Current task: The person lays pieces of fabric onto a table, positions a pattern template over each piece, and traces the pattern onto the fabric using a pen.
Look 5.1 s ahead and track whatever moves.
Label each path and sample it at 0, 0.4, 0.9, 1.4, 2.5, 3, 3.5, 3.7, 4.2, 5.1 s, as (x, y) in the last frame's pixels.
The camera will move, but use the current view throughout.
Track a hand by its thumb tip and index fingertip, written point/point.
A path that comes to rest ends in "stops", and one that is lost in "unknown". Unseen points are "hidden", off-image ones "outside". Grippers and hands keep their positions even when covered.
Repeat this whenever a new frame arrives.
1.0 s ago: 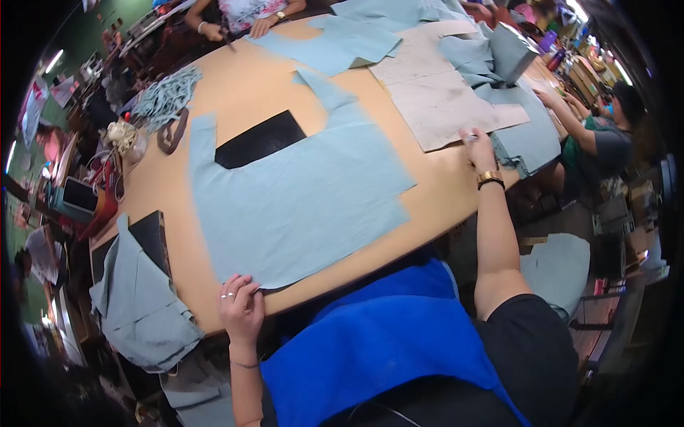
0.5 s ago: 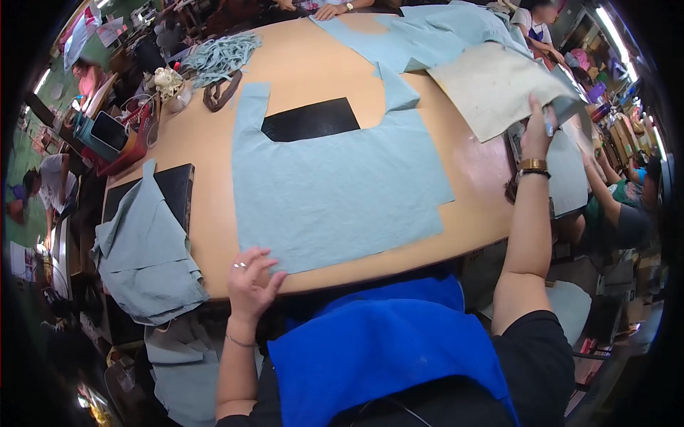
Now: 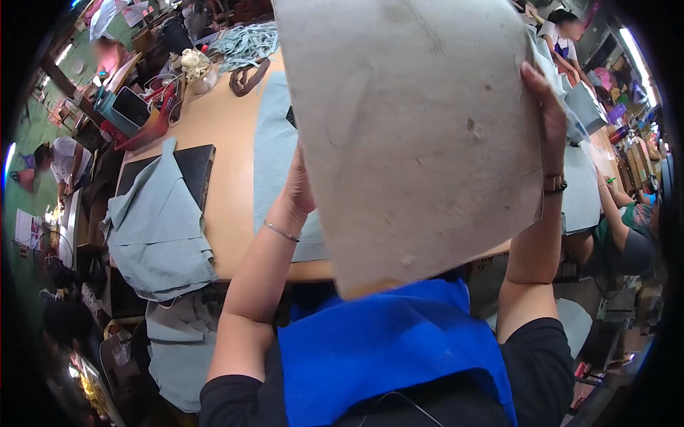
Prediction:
grey U-shaped cardboard pattern template: (417, 149) (365, 186) (362, 187) (358, 187) (363, 185) (364, 193) stops
blue ballpoint pen: (566, 112) (493, 169) (467, 173) (461, 168) (478, 172) (444, 134) (384, 120) (383, 124) (383, 125) (441, 107)
left hand: (307, 136)/(333, 130) (268, 185)/(256, 171) (269, 193)/(256, 178) (268, 192)/(254, 175) (279, 179)/(262, 157) (348, 155)/(344, 128) (346, 157)/(344, 131) (347, 158)/(344, 137) (347, 155)/(345, 136) (324, 164)/(298, 131)
right hand: (527, 69)/(506, 53) (461, 152)/(462, 138) (447, 170)/(460, 154) (447, 169)/(459, 154) (464, 156)/(464, 151) (420, 129)/(417, 124) (364, 126)/(367, 126) (363, 129)/(366, 130) (362, 129)/(364, 129) (421, 108)/(422, 109)

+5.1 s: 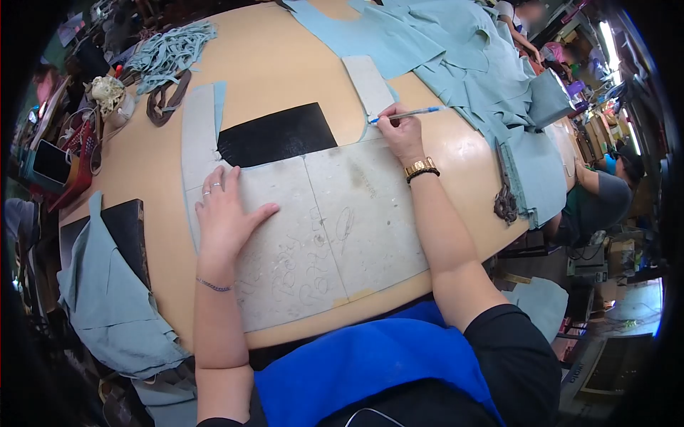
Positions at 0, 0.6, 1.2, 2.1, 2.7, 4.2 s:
grey U-shaped cardboard pattern template: (323, 222) (323, 222) (323, 222) (323, 222) (323, 222) (467, 145)
blue ballpoint pen: (405, 114) (404, 115) (409, 110) (243, 134) (243, 134) (488, 188)
left hand: (270, 209)/(232, 170) (269, 209)/(232, 170) (263, 210)/(223, 173) (261, 213)/(220, 174) (262, 211)/(220, 175) (160, 236)/(156, 231)
right hand: (380, 117)/(381, 118) (376, 119)/(378, 121) (380, 112)/(380, 112) (223, 155)/(228, 153) (222, 157)/(227, 153) (479, 174)/(487, 154)

